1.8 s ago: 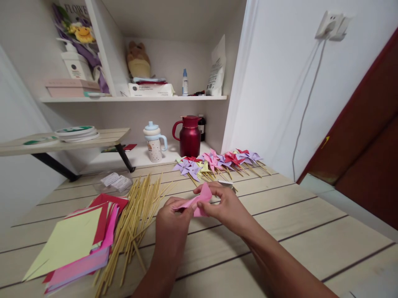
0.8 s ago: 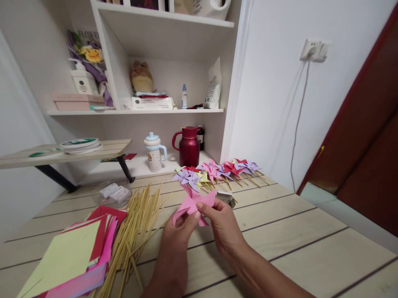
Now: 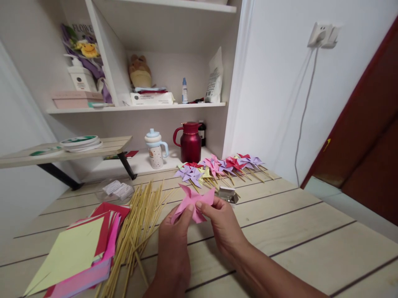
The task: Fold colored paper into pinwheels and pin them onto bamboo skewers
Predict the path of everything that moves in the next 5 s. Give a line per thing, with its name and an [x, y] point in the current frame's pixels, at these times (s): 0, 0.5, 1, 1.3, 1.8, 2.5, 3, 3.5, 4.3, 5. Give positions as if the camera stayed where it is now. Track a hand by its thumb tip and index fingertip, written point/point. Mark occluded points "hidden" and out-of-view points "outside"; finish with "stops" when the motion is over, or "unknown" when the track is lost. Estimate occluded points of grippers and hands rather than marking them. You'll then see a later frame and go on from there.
pink paper pinwheel: [195, 203] [195, 203] [189, 203] [184, 202] [193, 201] [199, 205] [200, 201] [199, 202] [198, 203] [191, 205]
left hand: [196, 206]/[192, 197] [196, 205]/[195, 207] [189, 206]/[187, 200] [182, 204]/[180, 200] [191, 205]/[192, 202] [197, 208]/[200, 208] [203, 207]/[202, 205] [201, 206]/[200, 206] [201, 205]/[201, 211] [194, 206]/[194, 210]
right hand: [196, 203]/[195, 201] [196, 203]/[196, 201] [198, 201]/[199, 199] [224, 182]/[225, 178] [213, 191]/[211, 174] [205, 206]/[209, 211] [205, 200]/[211, 208] [204, 202]/[208, 208] [203, 204]/[208, 209] [203, 198]/[201, 194]

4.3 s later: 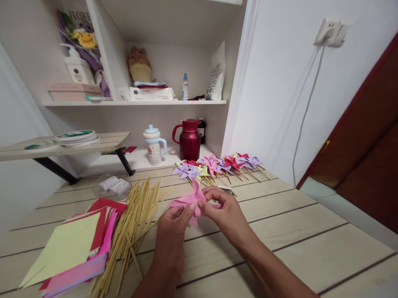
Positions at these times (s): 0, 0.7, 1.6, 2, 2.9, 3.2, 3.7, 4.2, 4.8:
pink paper pinwheel: [195, 201] [188, 203] [180, 199] [179, 198] [178, 199] [179, 200] [177, 198] [180, 199] [184, 201]
small metal thumbtack: hidden hidden hidden hidden hidden hidden [209, 232] [207, 233] [215, 239]
left hand: [198, 204]/[198, 210] [191, 205]/[191, 208] [184, 201]/[181, 208] [185, 202]/[183, 211] [182, 201]/[180, 204] [180, 200]/[180, 204] [179, 199]/[179, 202] [181, 200]/[179, 202] [184, 202]/[182, 201]
right hand: [199, 202]/[204, 207] [200, 197]/[198, 193] [227, 195]/[227, 200] [228, 197]/[226, 201] [229, 190]/[227, 192] [227, 189]/[223, 192] [213, 235]/[211, 235] [207, 235]/[206, 229] [213, 247]/[216, 234]

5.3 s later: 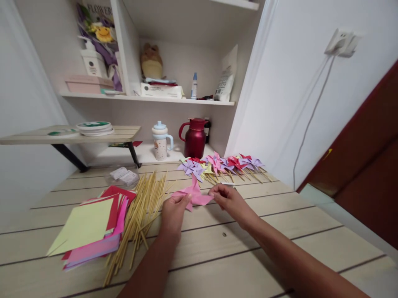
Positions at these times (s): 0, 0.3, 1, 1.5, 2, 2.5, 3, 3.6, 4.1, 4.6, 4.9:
left hand: [194, 194]/[193, 199] [193, 193]/[195, 197] [194, 196]/[193, 200] [196, 193]/[189, 185] [200, 195]/[197, 196] [201, 195]/[199, 200] [197, 196]/[195, 197] [198, 196]/[195, 197] [197, 194]/[194, 193] stops
right hand: [209, 193]/[210, 197] [198, 187]/[196, 183] [197, 198]/[203, 201] [201, 190]/[208, 196] [200, 194]/[205, 198] [201, 195]/[206, 199] [217, 193]/[217, 188] [224, 228]/[223, 232] [221, 232]/[225, 221] [230, 225]/[226, 225] [230, 226]/[226, 226]

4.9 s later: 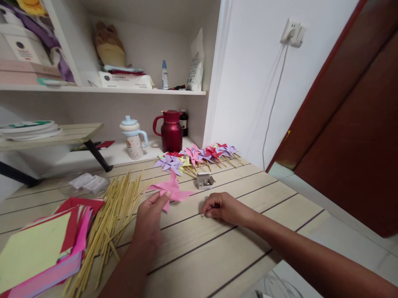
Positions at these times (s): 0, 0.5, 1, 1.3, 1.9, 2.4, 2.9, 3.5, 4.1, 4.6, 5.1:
pink paper pinwheel: [171, 190] [172, 190] [172, 191] [173, 191] [173, 191] [173, 191] [173, 193] [162, 187] [169, 188] stops
small metal thumbtack: [202, 216] [201, 217] [200, 217] [201, 217] [203, 219] [202, 219] [187, 211] [161, 197] [169, 196] stops
left hand: [173, 193]/[171, 191] [174, 194]/[172, 193] [173, 193]/[172, 191] [174, 194]/[172, 192] [174, 194]/[172, 193] [174, 194]/[172, 194] [174, 194]/[173, 197] [163, 192]/[165, 194] [167, 191]/[167, 198] [171, 192]/[171, 197] [172, 192]/[171, 196]
right hand: [207, 216]/[203, 216] [201, 213]/[198, 216] [208, 216]/[198, 220] [207, 219]/[201, 221] [208, 219]/[204, 218] [206, 221]/[205, 219] [204, 217]/[203, 220] [171, 194]/[170, 197] [173, 197]/[173, 198] stops

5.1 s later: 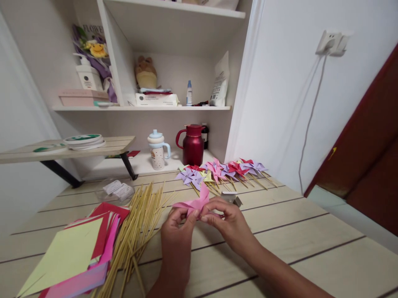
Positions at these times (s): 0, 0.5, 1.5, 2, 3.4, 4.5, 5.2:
pink paper pinwheel: [197, 204] [197, 204] [200, 206] [200, 206] [210, 220] [215, 228] [215, 236]
left hand: [197, 210]/[196, 214] [198, 212]/[198, 218] [199, 212]/[198, 214] [199, 214]/[200, 215] [195, 220]/[202, 219] [196, 228]/[208, 223] [205, 252]/[213, 226]
right hand: [201, 215]/[202, 219] [202, 214]/[203, 218] [202, 212]/[216, 210] [201, 215]/[202, 204] [213, 216]/[213, 221] [223, 222]/[217, 219] [229, 221]/[218, 227]

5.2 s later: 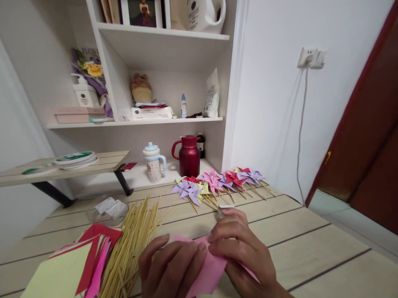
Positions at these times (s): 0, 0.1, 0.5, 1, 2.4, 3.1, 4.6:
pink paper pinwheel: [208, 265] [209, 265] [209, 266] [208, 266] [208, 260] [198, 227] [210, 269]
left hand: [196, 287]/[206, 253] [196, 285]/[207, 252] [192, 267]/[205, 256] [199, 260]/[203, 250] [207, 255]/[206, 248] [197, 232]/[197, 240] [197, 266]/[207, 255]
right hand: [223, 246]/[210, 255] [222, 246]/[210, 256] [223, 245]/[212, 257] [222, 244]/[214, 252] [223, 243]/[214, 251] [202, 234]/[201, 216] [221, 246]/[210, 251]

